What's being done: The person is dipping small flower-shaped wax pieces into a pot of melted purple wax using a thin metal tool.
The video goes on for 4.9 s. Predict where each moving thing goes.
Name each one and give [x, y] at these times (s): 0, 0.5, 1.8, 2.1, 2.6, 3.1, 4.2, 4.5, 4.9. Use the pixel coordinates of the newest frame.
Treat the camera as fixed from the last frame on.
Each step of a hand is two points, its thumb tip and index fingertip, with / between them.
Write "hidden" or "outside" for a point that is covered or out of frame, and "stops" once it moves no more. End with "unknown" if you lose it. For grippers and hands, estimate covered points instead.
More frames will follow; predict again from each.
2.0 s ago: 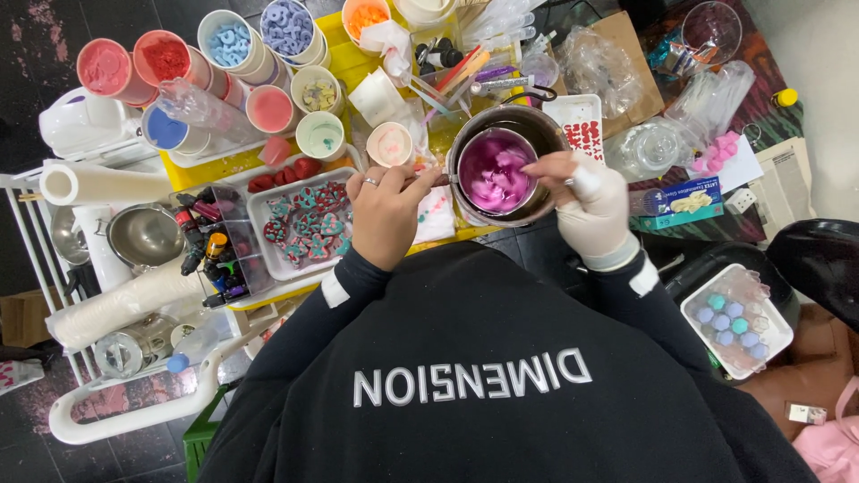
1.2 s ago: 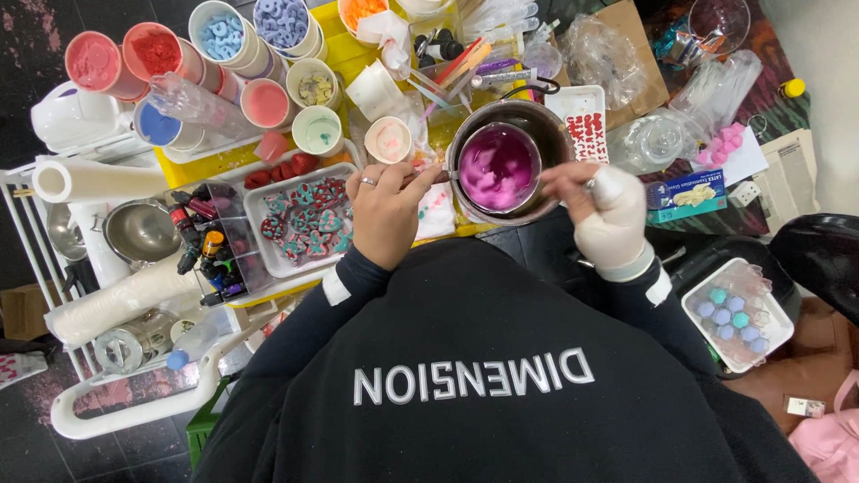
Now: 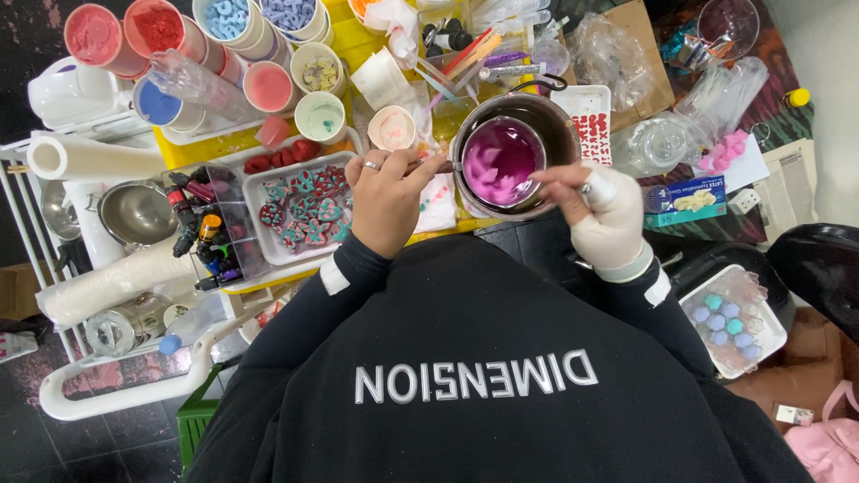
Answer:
thin metal stirring tool: [528, 180] [529, 165] [528, 183] [501, 172] [502, 184] [553, 171] [520, 167] [537, 189] [520, 168]
right hand: [548, 186]/[538, 179] [554, 176]/[544, 166] [546, 185]/[542, 183] [518, 188]/[510, 187] [523, 195]/[514, 197] [603, 178]/[594, 181] [536, 171]/[530, 175] [562, 182]/[555, 184] [540, 173]/[534, 171]

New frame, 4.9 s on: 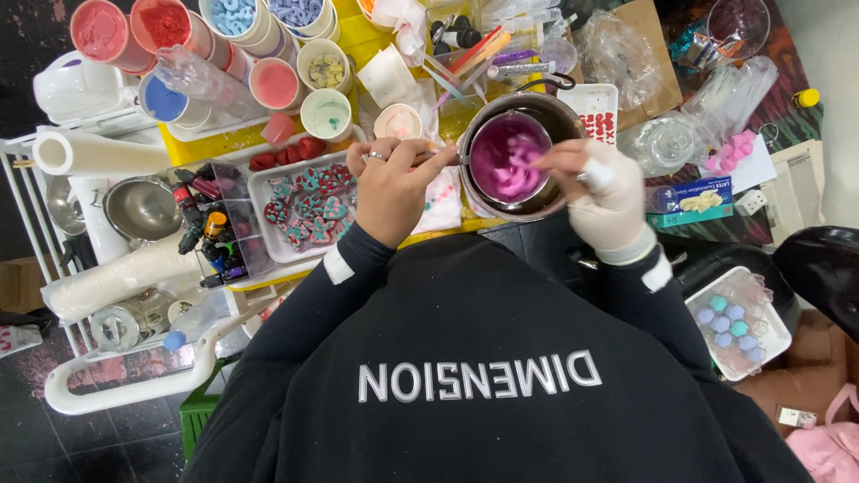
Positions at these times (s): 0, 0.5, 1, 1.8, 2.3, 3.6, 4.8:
thin metal stirring tool: [528, 164] [526, 161] [515, 172] [543, 155] [539, 147] [544, 168] [539, 177]
right hand: [548, 169]/[542, 168] [542, 173]/[537, 171] [543, 178]/[531, 175] [564, 164]/[556, 156] [564, 160]/[555, 154] [569, 170]/[559, 169] [564, 173]/[554, 175]

